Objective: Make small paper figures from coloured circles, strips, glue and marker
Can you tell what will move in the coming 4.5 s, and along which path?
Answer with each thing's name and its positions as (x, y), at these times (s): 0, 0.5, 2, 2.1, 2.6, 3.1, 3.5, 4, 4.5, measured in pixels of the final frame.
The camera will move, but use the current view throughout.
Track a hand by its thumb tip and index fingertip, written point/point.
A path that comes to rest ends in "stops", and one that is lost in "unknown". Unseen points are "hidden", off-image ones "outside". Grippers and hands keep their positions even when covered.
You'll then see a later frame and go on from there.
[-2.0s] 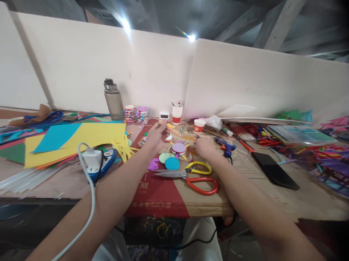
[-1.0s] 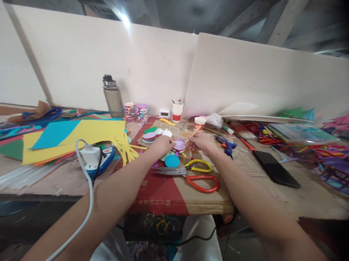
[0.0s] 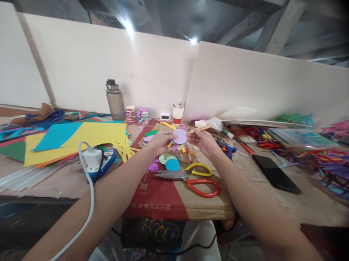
orange marker: (200, 129) (203, 131) (199, 136) stops
left hand: (180, 137)/(178, 134) (184, 135)/(184, 133) (189, 136)/(189, 134) stops
right hand: (193, 128)/(191, 133) (193, 129)/(192, 128) (189, 134)/(187, 133) (190, 134)/(187, 133) (191, 133)/(189, 132) (191, 133)/(189, 132) (189, 134)/(187, 134) (189, 134)/(187, 133) (192, 132)/(189, 133)

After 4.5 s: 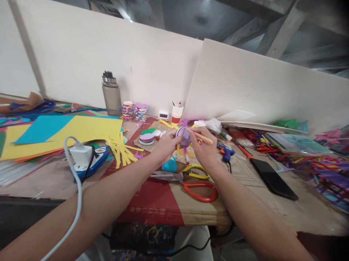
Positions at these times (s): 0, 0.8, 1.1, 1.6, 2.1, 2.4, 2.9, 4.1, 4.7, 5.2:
orange marker: (200, 136) (203, 136) (203, 136) (203, 135) (203, 136) (202, 137) (200, 137) (197, 141) stops
purple circle paper figure with strips: (183, 136) (184, 134) (183, 133) (182, 131) (180, 129) (179, 129) (178, 128) (180, 128) (182, 131) (185, 134)
left hand: (190, 138)/(190, 136) (188, 135)/(189, 133) (187, 135)/(188, 130) (187, 133)/(186, 129) (184, 132)/(184, 128) (183, 131)/(182, 129) (179, 129)/(179, 126) (178, 131)/(176, 129) (181, 133)/(179, 133) (183, 134)/(182, 135)
right hand: (191, 133)/(189, 133) (194, 131)/(192, 133) (195, 131)/(193, 133) (195, 131)/(193, 134) (194, 132)/(192, 135) (193, 132)/(191, 137) (191, 134)/(190, 137) (187, 137)/(186, 143) stops

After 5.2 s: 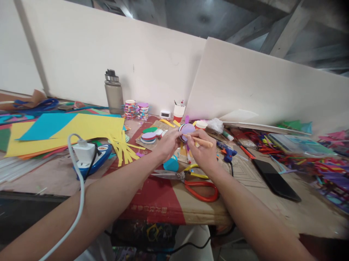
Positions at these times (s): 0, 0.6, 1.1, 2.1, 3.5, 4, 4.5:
orange marker: (199, 141) (203, 138) (206, 136) (202, 135) (206, 129) (192, 132) (179, 122)
purple circle paper figure with strips: (187, 133) (188, 134) (189, 136) (185, 133) hidden hidden (172, 145)
left hand: (186, 133)/(184, 135) (188, 135)/(188, 136) (188, 136)/(192, 135) (182, 133)/(182, 130) unknown
right hand: (188, 137)/(188, 141) (192, 134)/(191, 137) (195, 132)/(192, 135) (194, 131)/(192, 132) (198, 128)/(198, 128) (186, 132)/(187, 138) (197, 150)/(195, 150)

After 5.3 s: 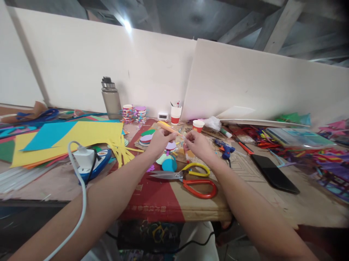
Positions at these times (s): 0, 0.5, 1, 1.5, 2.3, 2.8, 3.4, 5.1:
orange marker: (168, 128) (172, 129) (183, 139) (202, 149) (202, 149) (202, 149) hidden hidden
white marker with red end: hidden hidden hidden hidden (175, 110) (182, 102) (188, 125) (182, 138)
left hand: (179, 134)/(176, 135) (181, 135)/(178, 135) (171, 124)/(177, 126) (169, 123)/(176, 132) (159, 121)/(167, 132) (160, 120)/(166, 129) (179, 132)/(181, 138) (165, 144)/(164, 148)
right hand: (185, 140)/(185, 141) (181, 139)/(185, 139) (190, 146)/(192, 151) (236, 185)/(232, 187) (175, 109)/(175, 105) (189, 95)/(188, 100) (191, 116)/(192, 125) (181, 134)/(183, 138)

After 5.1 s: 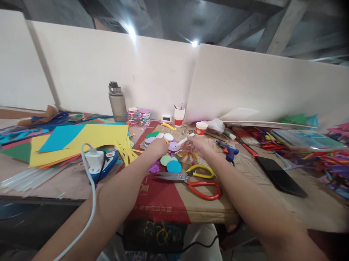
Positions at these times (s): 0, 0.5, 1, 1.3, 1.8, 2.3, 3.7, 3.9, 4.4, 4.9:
purple circle paper figure with strips: (174, 146) (175, 142) (175, 128) (178, 128) (181, 129) stops
white marker with red end: (186, 139) (189, 136) (195, 124) (198, 123) (194, 129) (193, 129) (199, 127) (200, 126) (201, 126) (202, 125)
left hand: (170, 145)/(168, 149) (171, 140)/(172, 143) (173, 128)/(173, 127) (175, 128)/(173, 128) (180, 130)/(179, 128) (182, 131)/(185, 129) (184, 132)/(184, 128) (184, 132)/(183, 128) (182, 133)/(179, 128) (182, 133)/(177, 128)
right hand: (184, 136)/(186, 139) (188, 133)/(187, 136) (200, 121)/(197, 125) (196, 121)/(198, 122) (187, 129)/(187, 129) (187, 129)/(187, 130) (192, 126)/(191, 126) (192, 126)/(192, 126) stops

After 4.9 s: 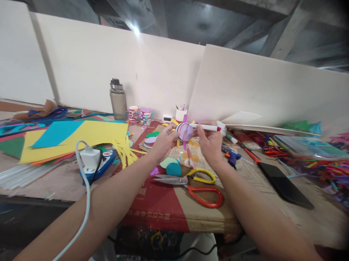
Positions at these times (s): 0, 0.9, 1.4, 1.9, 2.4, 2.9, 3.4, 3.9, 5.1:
purple circle paper figure with strips: (185, 131) (183, 129) (181, 127) (179, 126) (178, 125) (180, 126) (184, 131) (184, 131) (181, 128)
white marker with red end: (206, 127) (207, 127) (205, 128) (203, 129) (200, 132) (201, 131) (199, 132) stops
left hand: (184, 134)/(179, 129) (180, 131)/(176, 127) (179, 129)/(174, 125) (177, 128)/(172, 124) (177, 128)/(172, 124) (178, 130)/(175, 127) (183, 132)/(181, 129) (183, 133)/(182, 130) (179, 131)/(174, 128)
right hand: (198, 126)/(197, 127) (199, 126)/(199, 127) (197, 127)/(197, 128) (195, 129)/(195, 129) (192, 131)/(193, 131) (193, 131)/(193, 130) (191, 132)/(191, 131) (190, 132)/(190, 133) (189, 133)/(190, 135)

